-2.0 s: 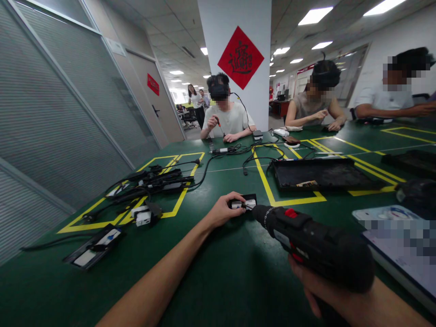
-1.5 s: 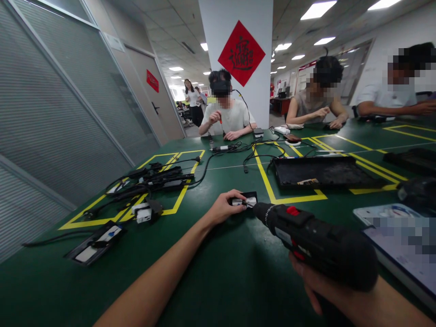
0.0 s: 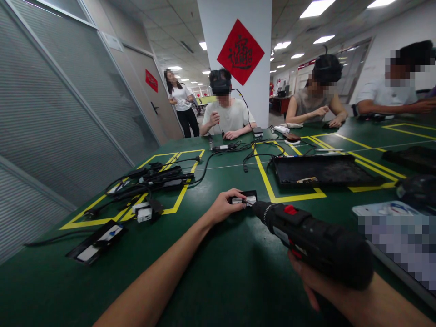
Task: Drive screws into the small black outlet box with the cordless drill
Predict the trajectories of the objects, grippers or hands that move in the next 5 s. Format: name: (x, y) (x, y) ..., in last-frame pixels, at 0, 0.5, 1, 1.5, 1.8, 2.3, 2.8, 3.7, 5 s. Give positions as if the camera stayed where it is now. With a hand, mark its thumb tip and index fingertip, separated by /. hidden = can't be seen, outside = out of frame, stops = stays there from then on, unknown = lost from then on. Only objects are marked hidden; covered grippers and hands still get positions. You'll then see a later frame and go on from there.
black and red cordless drill: (313, 243) (312, 241) (313, 241) (313, 242) (313, 242) (313, 242) (312, 241) (313, 241) (343, 243)
right hand: (291, 262)/(290, 267) (289, 260)/(289, 272) (290, 261)/(289, 269) (288, 261)/(286, 260) (289, 262)/(288, 269) (289, 261)/(291, 269) (291, 263)/(291, 267) (290, 263)/(290, 270) (301, 257)/(298, 261)

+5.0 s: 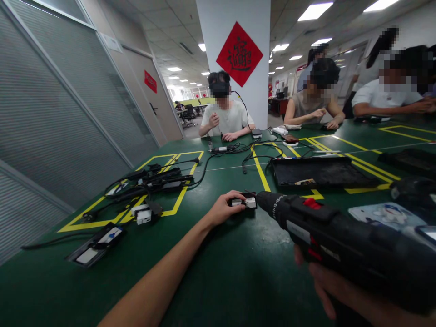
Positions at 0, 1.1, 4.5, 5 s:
black and red cordless drill: (337, 243) (130, 217) hidden hidden
left hand: (245, 208)/(246, 201) (147, 233)/(174, 204) unknown
right hand: (298, 258)/(295, 261) (263, 204)/(254, 188) (246, 205)/(244, 196) (246, 205)/(244, 196)

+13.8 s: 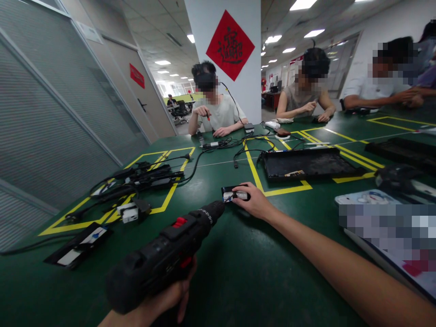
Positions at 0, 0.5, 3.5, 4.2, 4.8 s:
left hand: (188, 284)/(198, 270) (188, 285)/(198, 267) (186, 283)/(201, 259) (188, 284)/(201, 264) (189, 285)/(200, 268)

